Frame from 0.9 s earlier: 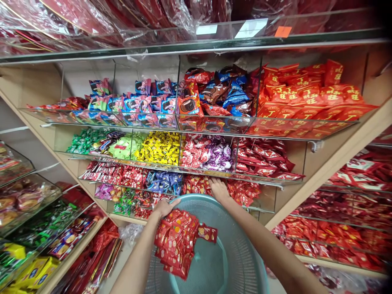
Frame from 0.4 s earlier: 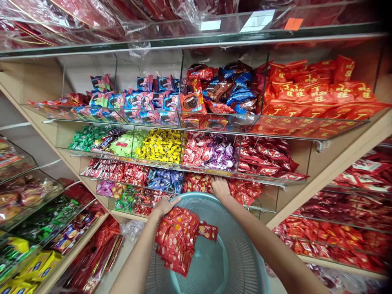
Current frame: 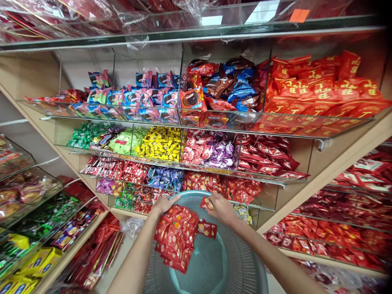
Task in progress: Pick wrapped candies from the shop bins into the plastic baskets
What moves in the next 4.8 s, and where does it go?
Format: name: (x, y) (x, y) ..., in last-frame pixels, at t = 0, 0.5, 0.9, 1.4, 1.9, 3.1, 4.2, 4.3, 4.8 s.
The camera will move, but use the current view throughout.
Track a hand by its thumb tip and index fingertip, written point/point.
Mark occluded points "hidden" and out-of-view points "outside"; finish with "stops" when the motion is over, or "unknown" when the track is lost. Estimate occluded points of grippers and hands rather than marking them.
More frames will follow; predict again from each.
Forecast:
small red candy packet: (206, 203) (205, 218) (205, 219) (207, 219) (207, 219) (207, 219) hidden hidden hidden
small red candy packet: hidden hidden hidden hidden (205, 182) (216, 194) (205, 215) (202, 217) (201, 219)
right hand: (208, 206)/(209, 201) (206, 222)/(205, 215) (203, 210)/(205, 208) (207, 181)/(211, 176) (203, 182)/(210, 178) (221, 190)/(217, 192) (205, 218)/(202, 206) (207, 223)/(202, 211) (204, 224)/(200, 211)

